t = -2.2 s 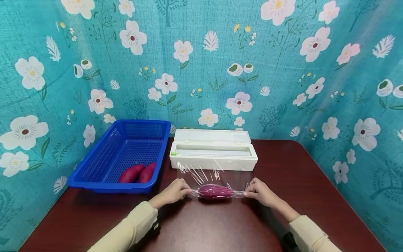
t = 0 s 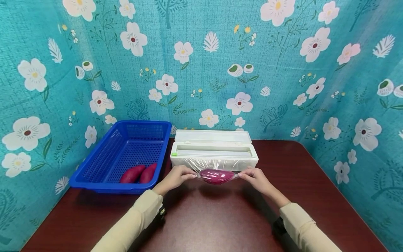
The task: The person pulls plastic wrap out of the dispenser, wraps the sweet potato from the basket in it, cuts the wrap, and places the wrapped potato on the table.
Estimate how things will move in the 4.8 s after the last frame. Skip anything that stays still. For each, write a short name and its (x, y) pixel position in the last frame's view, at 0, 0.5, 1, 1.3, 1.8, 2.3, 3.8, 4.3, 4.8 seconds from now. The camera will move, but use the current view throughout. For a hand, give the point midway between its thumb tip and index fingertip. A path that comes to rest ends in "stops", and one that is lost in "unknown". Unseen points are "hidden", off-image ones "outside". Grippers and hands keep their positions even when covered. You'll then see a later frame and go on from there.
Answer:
left hand: (200, 177) (197, 172) (198, 175) (200, 178) (201, 178) (193, 168) (182, 153) (180, 153) (178, 152)
right hand: (242, 177) (242, 172) (240, 177) (239, 180) (237, 177) (239, 175) (204, 156) (179, 153) (176, 154)

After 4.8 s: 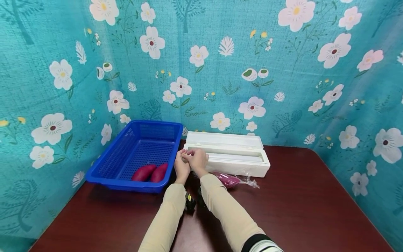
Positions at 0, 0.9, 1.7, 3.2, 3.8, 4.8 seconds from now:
right hand: (188, 155) (192, 156) (210, 158) (272, 162) (274, 161) (243, 181)

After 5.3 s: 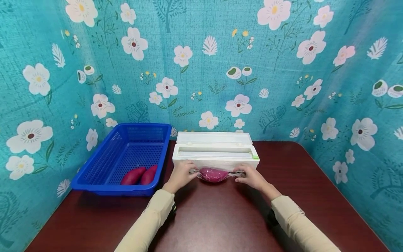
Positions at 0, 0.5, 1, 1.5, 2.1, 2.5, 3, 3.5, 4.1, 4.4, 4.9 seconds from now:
purple sweet potato in plastic wrap: (214, 175) (215, 176) (214, 189) (217, 200) (217, 202) (217, 201) (217, 197) stops
left hand: (202, 171) (206, 175) (205, 187) (207, 197) (207, 201) (206, 204) (203, 200) (208, 201) (209, 199) stops
right hand: (237, 177) (230, 177) (231, 188) (234, 199) (234, 206) (235, 206) (238, 201) (233, 202) (227, 198) stops

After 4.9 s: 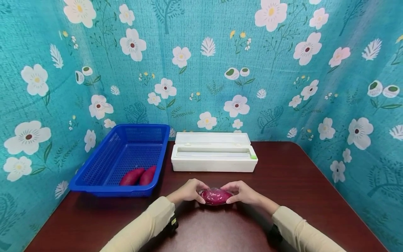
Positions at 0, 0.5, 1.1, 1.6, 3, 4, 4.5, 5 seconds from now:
purple sweet potato in plastic wrap: (216, 197) (226, 195) (252, 167) (278, 157) (283, 166) stops
left hand: (211, 197) (216, 194) (215, 196) (215, 199) (213, 190) (199, 157) (191, 155) (187, 158)
right hand: (226, 196) (237, 195) (263, 173) (287, 163) (290, 169) (244, 153) (247, 155) (248, 158)

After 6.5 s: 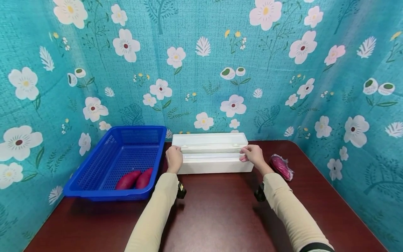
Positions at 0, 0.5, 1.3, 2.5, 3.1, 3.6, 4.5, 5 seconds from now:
clear plastic wrap sheet: (212, 152) (211, 150) (213, 147) (214, 142) (215, 138) (215, 135) (215, 131) (215, 130)
left hand: (184, 149) (184, 144) (184, 138) (184, 126) (184, 120) (184, 114) (182, 107) (181, 105)
right hand: (245, 150) (247, 146) (250, 140) (253, 130) (255, 125) (256, 120) (259, 115) (262, 113)

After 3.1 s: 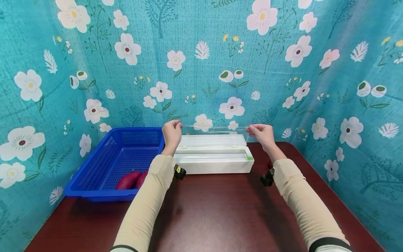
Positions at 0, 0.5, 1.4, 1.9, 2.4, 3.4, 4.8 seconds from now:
clear plastic wrap sheet: (213, 139) (214, 136) (214, 132) (214, 131) (216, 136) (218, 174) (214, 197)
left hand: (184, 121) (184, 115) (182, 108) (181, 106) (181, 117) (182, 187) (186, 222)
right hand: (253, 126) (254, 121) (257, 116) (260, 114) (267, 120) (276, 182) (257, 218)

